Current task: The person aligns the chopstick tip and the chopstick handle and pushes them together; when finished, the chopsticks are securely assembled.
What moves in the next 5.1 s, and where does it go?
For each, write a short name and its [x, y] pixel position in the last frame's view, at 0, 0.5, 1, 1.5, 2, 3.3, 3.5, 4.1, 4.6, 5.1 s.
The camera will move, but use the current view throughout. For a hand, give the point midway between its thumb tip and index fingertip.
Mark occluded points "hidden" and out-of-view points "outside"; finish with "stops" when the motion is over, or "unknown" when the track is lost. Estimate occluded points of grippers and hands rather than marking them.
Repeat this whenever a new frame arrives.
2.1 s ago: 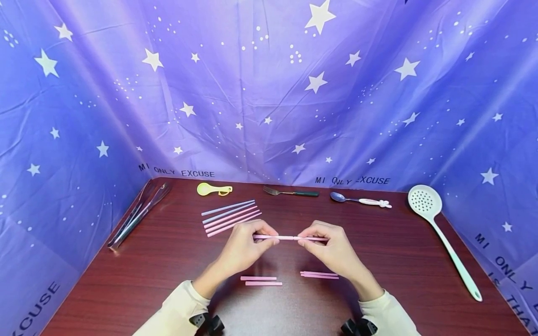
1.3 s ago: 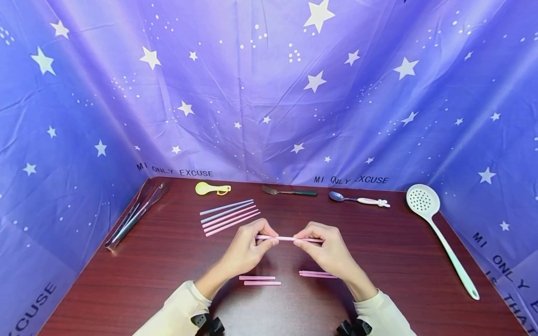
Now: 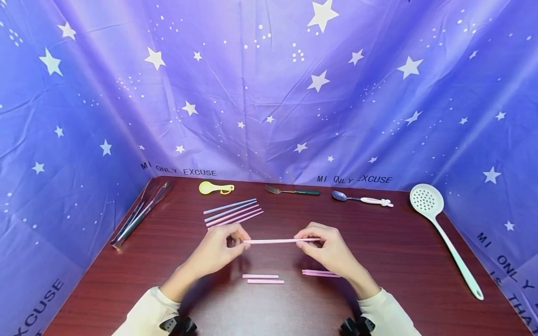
pink chopstick handle: [259, 242] [239, 241] [230, 232] stops
pink chopstick tip: [299, 240] [277, 236] [257, 224] stops
pink chopstick handle: [261, 276] [261, 276] [261, 276] [261, 276] [261, 276] [261, 276] [263, 277] [263, 278] [262, 276] [259, 256]
pink chopstick tip: [319, 272] [319, 272] [319, 272] [319, 272] [321, 273] [321, 272] [321, 273] [321, 272] [321, 271] [324, 258]
left hand: [252, 245] [232, 246] [222, 239] [221, 239] [219, 239] [266, 271] [269, 276] [270, 283] [268, 279] [265, 258]
right hand: [300, 244] [312, 244] [321, 256] [321, 270] [318, 273] [319, 276] [319, 276] [319, 275] [318, 274] [323, 259]

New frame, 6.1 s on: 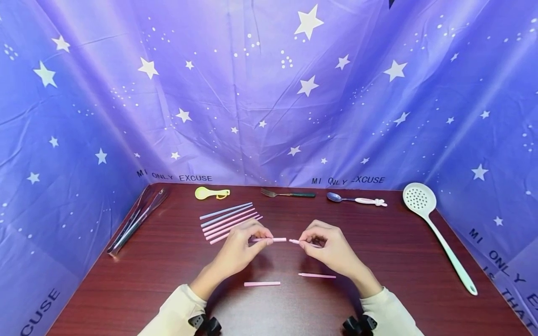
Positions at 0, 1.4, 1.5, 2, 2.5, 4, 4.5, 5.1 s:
pink chopstick handle: [268, 240] [272, 243] [272, 244] [271, 244] [270, 245] [271, 249] [257, 247] [232, 243]
pink chopstick tip: [307, 244] [302, 247] [304, 246] [304, 245] [302, 246] [302, 250] [297, 245] [268, 237]
left hand: [276, 243] [278, 246] [279, 248] [280, 249] [280, 249] [282, 252] [262, 253] [233, 247]
right hand: [304, 246] [298, 250] [298, 249] [299, 249] [295, 249] [295, 253] [297, 250] [302, 248]

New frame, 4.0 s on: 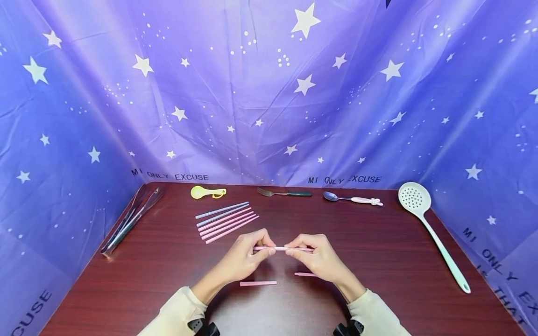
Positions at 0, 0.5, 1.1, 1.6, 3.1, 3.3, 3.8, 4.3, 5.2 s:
pink chopstick handle: [267, 248] [250, 241] [226, 237] [222, 232] [221, 237] stops
pink chopstick tip: [298, 249] [293, 244] [264, 236] [252, 223] stops
pink chopstick handle: [258, 283] [258, 283] [258, 283] [258, 283] [258, 283] [258, 283] [260, 283] [259, 278] [263, 249]
pink chopstick tip: [311, 275] [311, 275] [311, 275] [311, 275] [312, 272] [312, 273] [312, 273] [312, 271] [302, 248]
left hand: [278, 252] [258, 252] [229, 247] [220, 240] [223, 244] [233, 247] [265, 283] [266, 281] [270, 252]
right hand: [291, 252] [294, 249] [298, 247] [306, 252] [307, 277] [307, 276] [307, 277] [307, 273] [297, 250]

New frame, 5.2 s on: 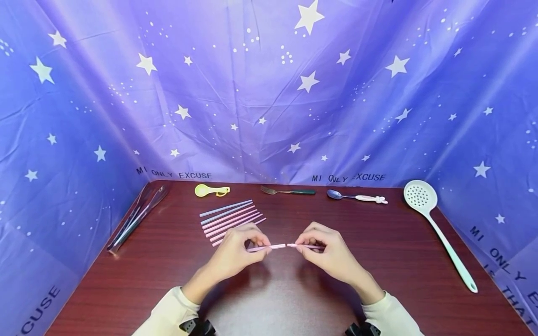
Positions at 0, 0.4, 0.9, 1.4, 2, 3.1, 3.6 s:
pink chopstick handle: [266, 247] [267, 248] [268, 246] [271, 246] [270, 246] [250, 244] [237, 247]
pink chopstick tip: [306, 246] [305, 248] [304, 247] [304, 249] [304, 246] [288, 236] [269, 233]
left hand: [274, 251] [274, 251] [275, 249] [279, 250] [278, 248] [250, 247] [228, 256]
right hand: [300, 249] [299, 250] [299, 251] [298, 252] [297, 249] [298, 238] [280, 231]

